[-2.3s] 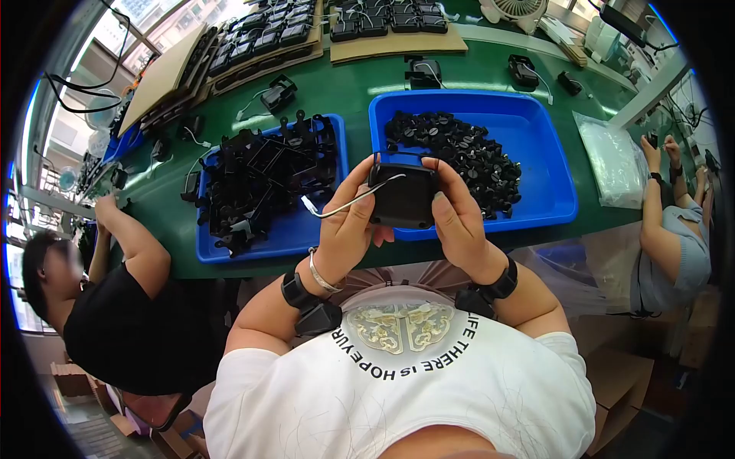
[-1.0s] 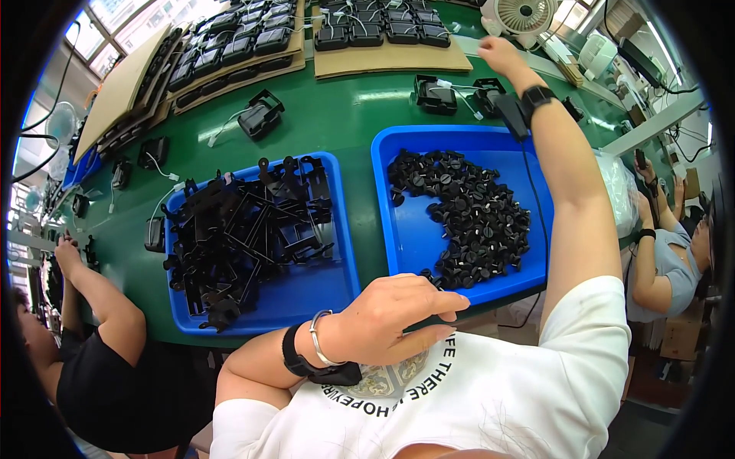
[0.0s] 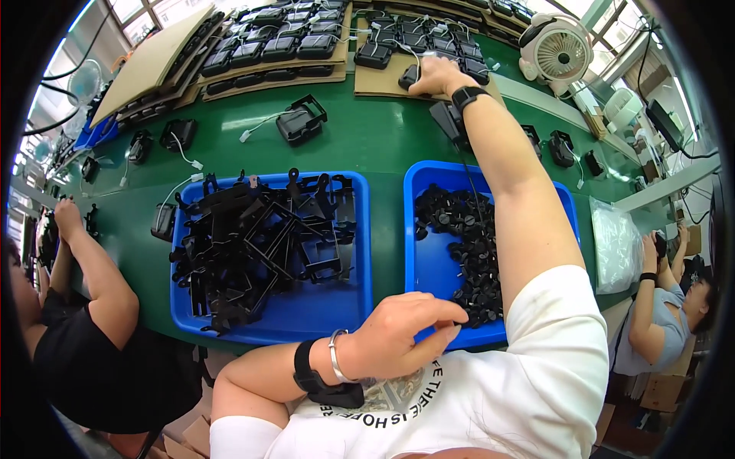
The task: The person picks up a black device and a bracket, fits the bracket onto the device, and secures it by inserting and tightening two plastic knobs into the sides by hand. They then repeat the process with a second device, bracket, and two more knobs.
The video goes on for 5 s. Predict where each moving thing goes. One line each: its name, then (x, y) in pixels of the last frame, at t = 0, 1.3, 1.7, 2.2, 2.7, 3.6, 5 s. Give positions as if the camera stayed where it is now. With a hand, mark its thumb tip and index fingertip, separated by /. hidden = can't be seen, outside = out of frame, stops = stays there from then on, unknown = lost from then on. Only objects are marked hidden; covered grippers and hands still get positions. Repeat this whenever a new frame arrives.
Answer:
black device with white cable: (418, 76) (330, 401) (317, 365) (354, 350) (359, 354) (344, 350) (369, 363)
black U-shaped metal bracket: hidden (318, 188) (392, 301) (389, 369) (383, 364) (362, 372) (374, 389)
left hand: (449, 332)/(462, 317) (322, 406)/(330, 353) (302, 355)/(313, 322) (336, 334)/(352, 313) (342, 339)/(359, 314) (343, 358)/(311, 310) (373, 367)/(359, 317)
right hand: (414, 92)/(425, 71) (324, 196)/(340, 179) (419, 295)/(401, 274) (413, 354)/(406, 340) (410, 348)/(405, 336) (393, 360)/(396, 339) (409, 367)/(418, 356)

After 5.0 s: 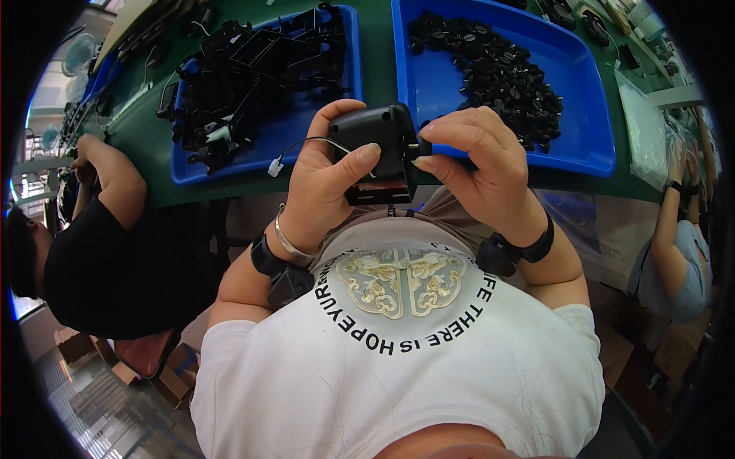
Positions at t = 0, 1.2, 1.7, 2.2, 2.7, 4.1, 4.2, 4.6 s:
black device with white cable: (371, 143) (384, 143) (389, 145) (383, 136) (383, 136) (386, 133) stops
black U-shaped metal bracket: (381, 193) (398, 197) (397, 200) (396, 188) (397, 188) (402, 183) stops
black plastic screw knob: (421, 148) (431, 147) (436, 146) (434, 138) (433, 138) (437, 135) (435, 136) (431, 137)
left hand: (376, 148)/(362, 105) (406, 175)/(375, 103) (411, 175)/(381, 107) (410, 157)/(375, 99) stops
right hand: (423, 158)/(430, 130) (429, 155)/(440, 143) (430, 153)/(444, 151) (437, 143)/(442, 132) (440, 141)/(435, 125) (440, 142)/(440, 129) (439, 143)/(440, 131) (426, 144)/(433, 142)

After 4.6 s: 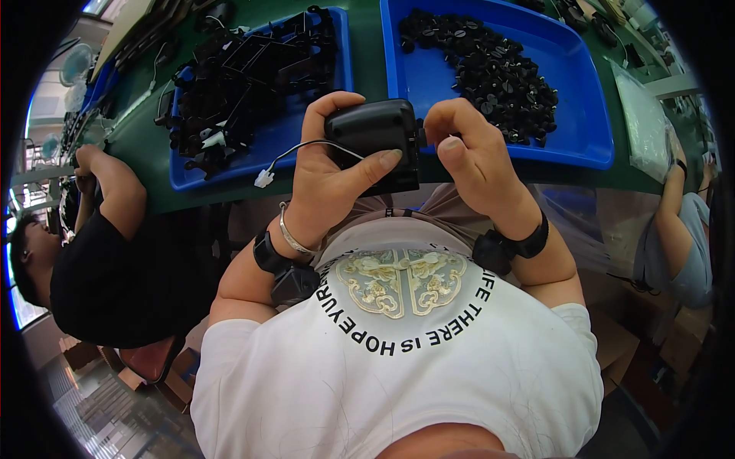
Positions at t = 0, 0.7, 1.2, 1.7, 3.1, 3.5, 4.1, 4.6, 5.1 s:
black device with white cable: (373, 129) (373, 125) (372, 126) (383, 135) (354, 116) (344, 110) (337, 103) stops
black U-shaped metal bracket: (394, 179) (395, 176) (394, 176) (404, 181) (396, 146) (388, 140) (386, 118) (377, 131) (383, 123)
black plastic screw knob: (423, 134) (425, 125) (426, 127) (434, 136) (392, 106) (381, 97) (379, 83) stops
right hand: (418, 142)/(426, 140) (424, 136)/(431, 120) (436, 131)/(431, 118) (425, 124)/(425, 128) (420, 159)/(405, 88) (401, 166)/(389, 82) (392, 174)/(390, 86) unknown

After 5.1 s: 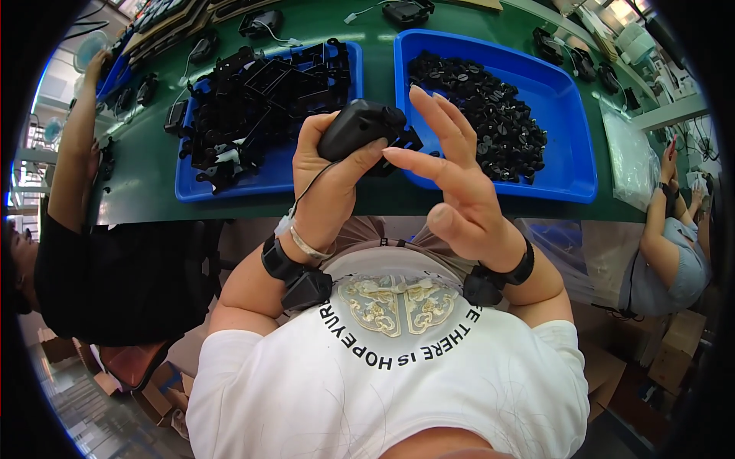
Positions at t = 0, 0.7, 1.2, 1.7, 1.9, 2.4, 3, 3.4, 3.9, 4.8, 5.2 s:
black device with white cable: (355, 131) (379, 149) (387, 161) (394, 172) (390, 174) (394, 170) (396, 173) (394, 173) (394, 168) (394, 175) (398, 177)
black U-shaped metal bracket: (396, 156) (410, 191) (414, 203) (417, 214) (414, 213) (415, 212) (416, 213) (411, 216) (410, 219) (411, 224) (417, 224)
black plastic screw knob: (394, 118) (421, 141) (423, 154) (439, 170) (431, 167) (436, 166) (435, 166) (437, 169) (434, 168) (437, 173) (441, 177)
left hand: (384, 149)/(356, 119) (399, 166)/(379, 135) unknown
right hand: (418, 200)/(400, 128) (423, 153)/(415, 118) (424, 161)/(415, 141) (433, 166)/(419, 145) (430, 171)/(416, 148) (434, 170)/(420, 146) (432, 172)/(423, 141) (431, 170)/(421, 144) (435, 176)/(422, 145) (436, 179)/(423, 155) (438, 188)/(424, 157)

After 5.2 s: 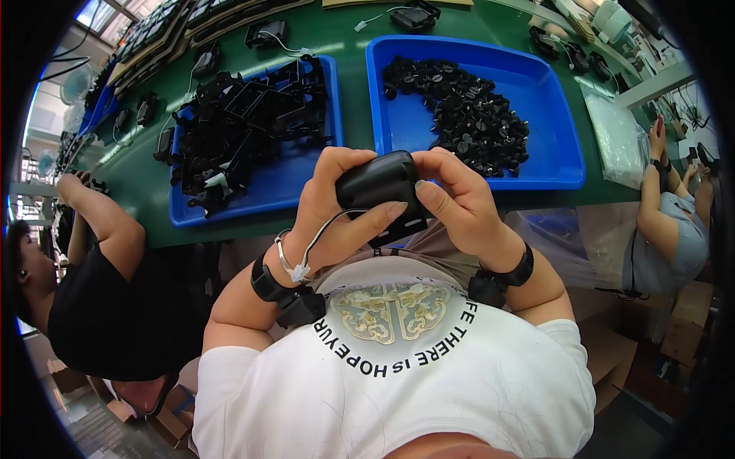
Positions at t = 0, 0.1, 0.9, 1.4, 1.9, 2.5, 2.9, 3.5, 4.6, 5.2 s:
black device with white cable: (377, 185) (374, 178) (394, 181) (358, 121) (374, 129) (364, 113) (373, 145) (373, 154) (377, 161) (367, 158)
black U-shaped metal bracket: (400, 228) (397, 225) (423, 197) (352, 79) (371, 92) (361, 77) (376, 110) (380, 112) (373, 115) (362, 115)
black plastic screw knob: hidden hidden hidden hidden (411, 100) (449, 91) (472, 138) (454, 157) (422, 164) (415, 164)
left hand: (397, 209)/(368, 156) (396, 205)/(366, 150) (401, 203)/(391, 148) (313, 104)/(373, 95) (338, 109)/(366, 90) (342, 101)/(359, 80) (363, 145)/(351, 104) (393, 156)/(363, 118) (382, 155)/(363, 129) (372, 153)/(351, 124)
right hand: (417, 191)/(402, 162) (416, 190)/(402, 156) (392, 157)/(388, 128) (435, 43)/(437, 45) (418, 109)/(412, 97) (454, 100)/(447, 88) (473, 148)/(463, 127) (455, 171)/(456, 148) (422, 172)/(428, 159) (429, 165)/(426, 166)

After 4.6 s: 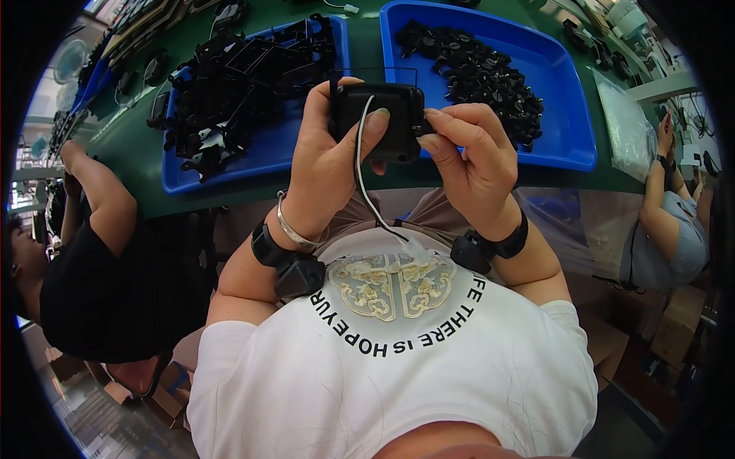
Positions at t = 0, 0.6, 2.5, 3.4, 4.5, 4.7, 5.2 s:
black device with white cable: (376, 122) (365, 118) (384, 131) (358, 110) (344, 99) (342, 103) (351, 102)
black U-shaped metal bracket: (374, 72) (362, 72) (374, 110) (334, 109) (316, 102) (315, 107) (326, 107)
black plastic screw knob: (425, 126) (417, 126) (424, 115) (396, 89) (379, 80) (378, 84) (387, 82)
left hand: (382, 113)/(362, 88) (371, 111)/(349, 82) (399, 147)/(380, 107) (370, 127)/(340, 100) (355, 114)/(326, 92) (356, 119)/(328, 97) (364, 119)/(333, 96)
right hand: (424, 135)/(432, 121) (433, 127)/(428, 130) (423, 104)/(436, 112) (400, 161)/(397, 91) (402, 154)/(381, 82) (417, 132)/(402, 65) (407, 148)/(390, 78)

